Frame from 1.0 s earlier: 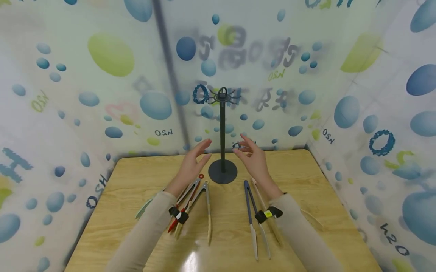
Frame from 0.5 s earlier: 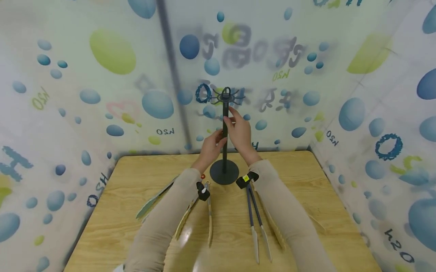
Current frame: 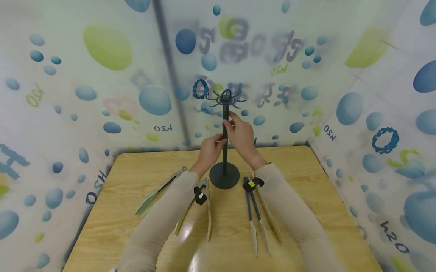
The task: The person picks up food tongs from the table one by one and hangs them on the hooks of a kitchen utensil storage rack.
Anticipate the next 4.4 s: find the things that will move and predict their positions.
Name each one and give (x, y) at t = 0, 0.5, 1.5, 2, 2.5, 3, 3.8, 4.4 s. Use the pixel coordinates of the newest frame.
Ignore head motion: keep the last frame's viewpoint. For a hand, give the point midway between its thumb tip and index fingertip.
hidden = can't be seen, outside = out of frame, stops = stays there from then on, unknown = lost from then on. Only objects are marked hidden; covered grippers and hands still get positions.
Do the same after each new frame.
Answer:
black utensil rack with hooks: (225, 141) (229, 155) (230, 164) stops
left hand: (224, 136) (227, 151) (227, 159) (192, 152) (164, 158) (159, 169) (166, 183) (167, 184)
right hand: (221, 115) (224, 129) (229, 138) (253, 124) (223, 121) (221, 124) stops

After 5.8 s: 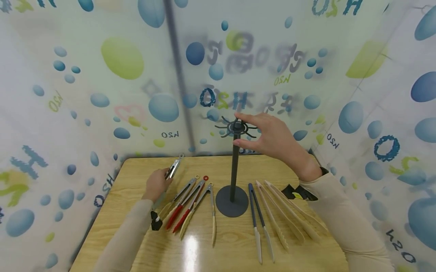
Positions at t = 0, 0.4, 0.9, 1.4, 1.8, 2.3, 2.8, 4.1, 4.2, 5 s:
pale teal and steel tongs: (168, 178) (171, 166) (185, 156) (195, 151) (197, 151) (199, 152) (202, 156) (208, 160) stops
left hand: (168, 174) (172, 159) (184, 148) (192, 143) (194, 142) (197, 145) (199, 150) (206, 154) stops

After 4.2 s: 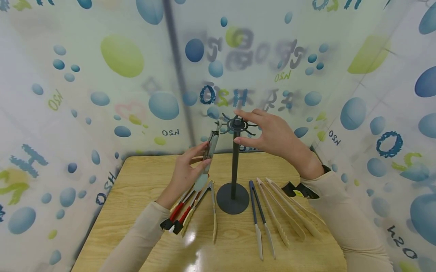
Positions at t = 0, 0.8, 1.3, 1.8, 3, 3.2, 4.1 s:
pale teal and steel tongs: (208, 157) (210, 158) (212, 157) (217, 156) (221, 157) stops
left hand: (206, 151) (207, 153) (209, 153) (213, 152) (216, 152) stops

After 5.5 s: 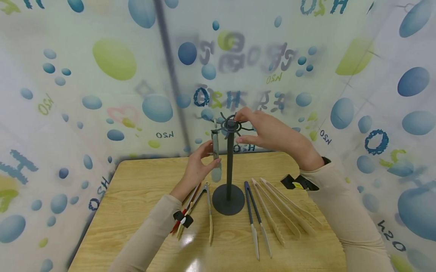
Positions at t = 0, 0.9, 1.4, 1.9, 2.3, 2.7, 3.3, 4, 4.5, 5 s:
cream and steel tongs: hidden (175, 199) (175, 199) (175, 199) (175, 199) (176, 197) (176, 196) (177, 194) (178, 193) (172, 181)
left hand: (213, 150) (184, 157) (170, 177) (168, 187) (172, 190) (179, 191) (179, 191) (179, 188) (177, 187) (173, 172)

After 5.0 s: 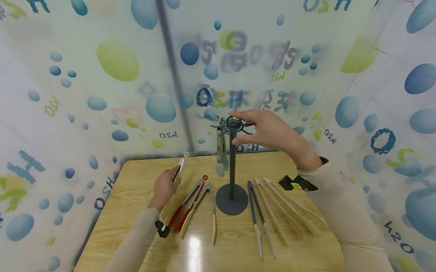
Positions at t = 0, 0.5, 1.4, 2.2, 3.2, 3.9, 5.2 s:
cream and steel tongs: (174, 181) (186, 157) (199, 153) (204, 154) (211, 154) (217, 152) (218, 143)
left hand: (176, 172) (185, 152) (196, 150) (199, 151) (206, 151) (211, 150) (199, 154)

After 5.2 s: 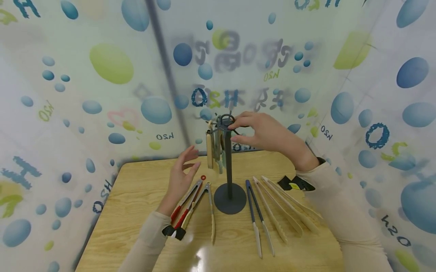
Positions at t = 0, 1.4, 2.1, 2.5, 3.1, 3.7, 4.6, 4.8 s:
left hand: (194, 154) (183, 192) (178, 197) (178, 196) (182, 195) stops
right hand: (227, 135) (227, 135) (227, 136) (229, 134) (222, 126) stops

